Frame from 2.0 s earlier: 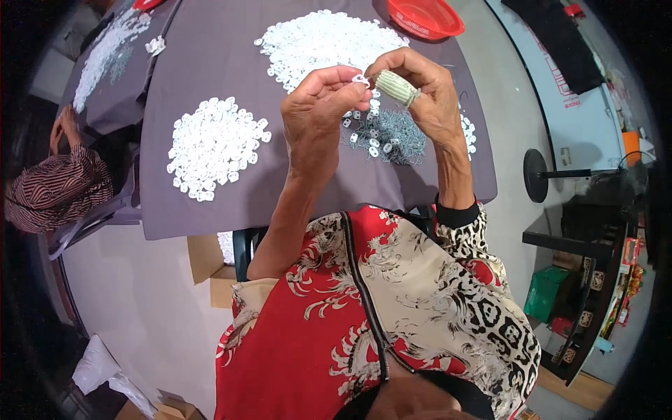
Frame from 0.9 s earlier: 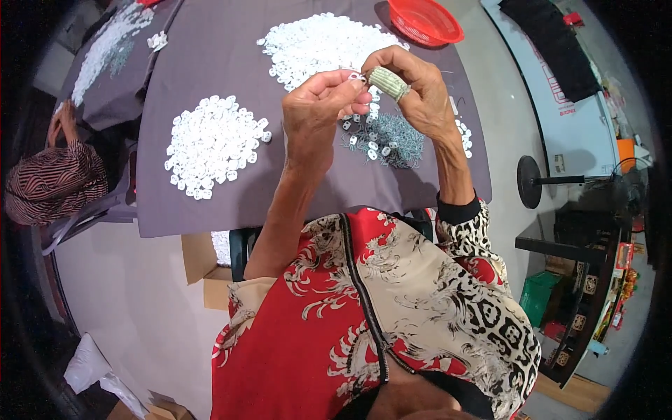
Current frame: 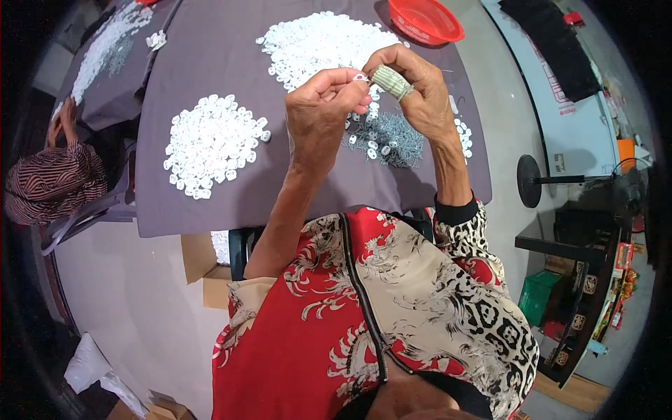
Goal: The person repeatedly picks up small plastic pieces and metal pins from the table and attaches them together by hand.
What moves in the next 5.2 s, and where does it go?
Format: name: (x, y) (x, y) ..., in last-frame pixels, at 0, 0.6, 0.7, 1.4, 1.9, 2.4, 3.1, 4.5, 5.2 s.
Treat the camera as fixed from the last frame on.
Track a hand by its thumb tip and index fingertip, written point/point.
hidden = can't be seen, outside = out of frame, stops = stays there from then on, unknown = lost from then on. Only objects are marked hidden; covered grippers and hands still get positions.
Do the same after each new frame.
small white plastic ring insert: (360, 78) (360, 79) (360, 79) (351, 64) (302, 43) (287, 45) (294, 45) (368, 50) (362, 56)
thin metal pin: (368, 77) (369, 76) (368, 76) (355, 64) (305, 42) (289, 45) (296, 44) (370, 49) (366, 54)
white oval plastic piece: hidden hidden hidden hidden hidden hidden (348, 118) (390, 66) (372, 56)
left hand: (361, 82)/(361, 76) (362, 83)/(362, 76) (361, 83)/(361, 76) (353, 69)/(355, 65) (295, 46)/(303, 46) (279, 46)/(286, 47) (286, 46)/(290, 46) (362, 50)/(365, 50) (362, 54)/(362, 54)
right hand: (378, 78)/(373, 72) (383, 78)/(374, 72) (384, 79)/(374, 72) (376, 64)/(365, 55) (350, 48)/(341, 44) (353, 106)/(352, 103) (358, 112)/(351, 107) (404, 65)/(388, 55) (386, 60)/(378, 47)

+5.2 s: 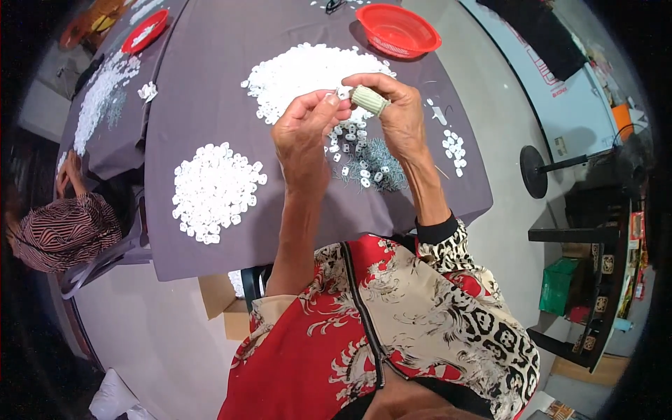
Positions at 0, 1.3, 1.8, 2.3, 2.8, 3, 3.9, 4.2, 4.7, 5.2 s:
white oval plastic piece: (343, 92) (349, 98) (357, 92) (347, 83) (337, 83) (335, 85) (335, 91) (337, 94) (335, 101) (337, 103)
right hand: (357, 94)/(348, 82) (354, 105)/(352, 89) (369, 96)/(354, 84) (359, 86)/(347, 76) (354, 87)/(341, 76) (350, 89)/(340, 77) (348, 91)/(340, 84) (350, 93)/(342, 86) (340, 109)/(336, 80) (356, 114)/(342, 91)

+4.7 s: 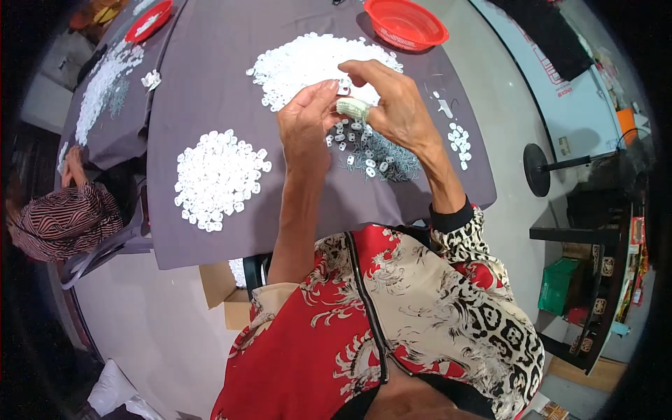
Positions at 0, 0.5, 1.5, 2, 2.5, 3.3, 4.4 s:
white oval plastic piece: (343, 88) (345, 91) (345, 96) (347, 100) (347, 100) (275, 126) hidden
left hand: (330, 82)/(338, 82) (335, 84)/(343, 86) (336, 87)/(344, 91) (339, 91)/(344, 94) (338, 92)/(344, 96) (266, 122)/(270, 124) (311, 145)/(311, 139)
right hand: (349, 97)/(345, 67) (363, 102)/(350, 79) (361, 107)/(351, 90) (356, 105)/(359, 97) (355, 106)/(358, 99) (368, 109)/(358, 102) (341, 134)/(343, 136)

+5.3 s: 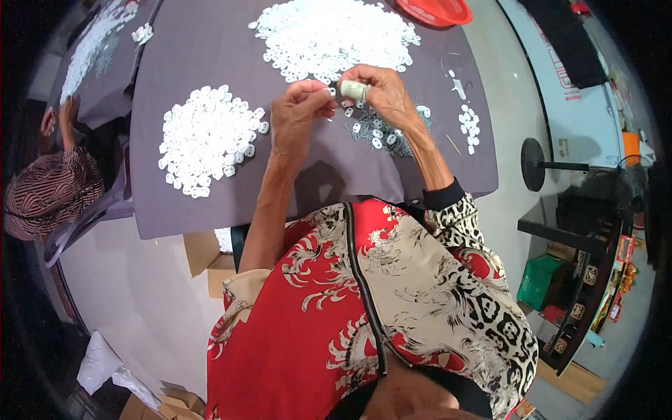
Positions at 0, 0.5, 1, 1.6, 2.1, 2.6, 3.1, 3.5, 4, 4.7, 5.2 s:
small white plastic ring insert: (331, 91) (328, 83) (325, 74) (398, 44) (401, 50) (400, 54) (388, 46) (385, 46) (384, 47) (385, 46) (374, 45)
thin metal pin: (338, 85) (339, 78) (340, 69) (415, 41) (413, 48) (408, 52) (398, 46) (394, 46) (393, 47) (394, 44) (382, 45)
right hand: (346, 89)/(343, 91) (344, 90)/(336, 87) (348, 72)/(346, 70) (427, 47)/(415, 24) (422, 60)/(409, 24) (419, 56)/(401, 32) (415, 42)/(401, 25) (406, 46)/(397, 38) (401, 50)/(398, 43) (406, 46)/(397, 39) (393, 44)/(386, 39)

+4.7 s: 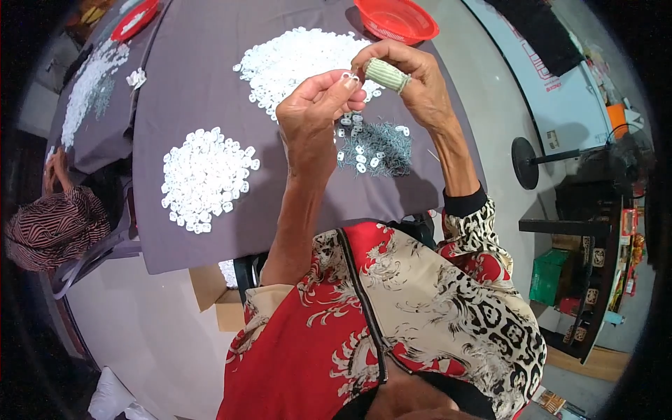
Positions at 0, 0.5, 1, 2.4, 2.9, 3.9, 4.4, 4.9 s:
small white plastic ring insert: (350, 77) (341, 77) (342, 79) (258, 74) (268, 74) (342, 84) stops
thin metal pin: (357, 73) (348, 76) (348, 78) (261, 72) (271, 72) (344, 80) stops
white oval plastic piece: hidden hidden hidden (304, 132) (299, 128) (350, 81) stops
left hand: (347, 78)/(348, 75) (341, 78)/(342, 75) (341, 81)/(341, 75) (254, 79)/(259, 73) (264, 77)/(269, 74) (339, 82)/(338, 80) stops
right hand: (368, 73)/(359, 68) (357, 73)/(351, 69) (360, 74)/(351, 71) (324, 128)/(309, 124) (311, 131)/(309, 128) (362, 80)/(346, 77) (358, 87)/(347, 78) (359, 94)/(357, 80)

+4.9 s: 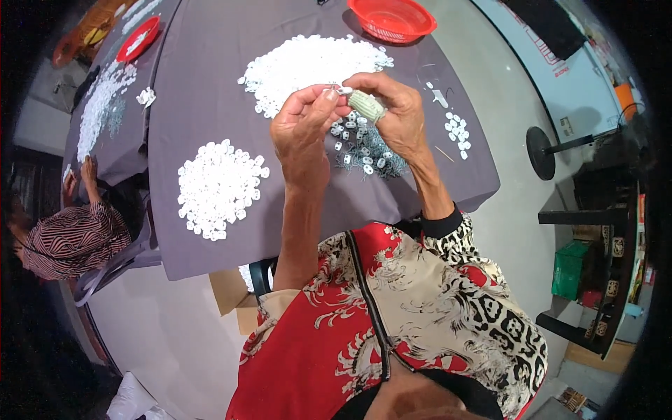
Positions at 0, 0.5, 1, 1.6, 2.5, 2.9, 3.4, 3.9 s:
thin metal pin: (335, 86) (340, 88) (342, 90) (348, 89) hidden hidden hidden hidden
white oval plastic piece: (344, 90) (351, 93) (349, 93) (355, 80) (332, 81) (332, 85) (334, 92) (332, 92)
right hand: (353, 99)/(349, 86) (361, 101)/(354, 85) (362, 103)/(353, 89) (366, 84)/(357, 73) (347, 85)/(338, 72) (346, 88)/(337, 75) (355, 101)/(329, 77) (353, 101)/(330, 81)

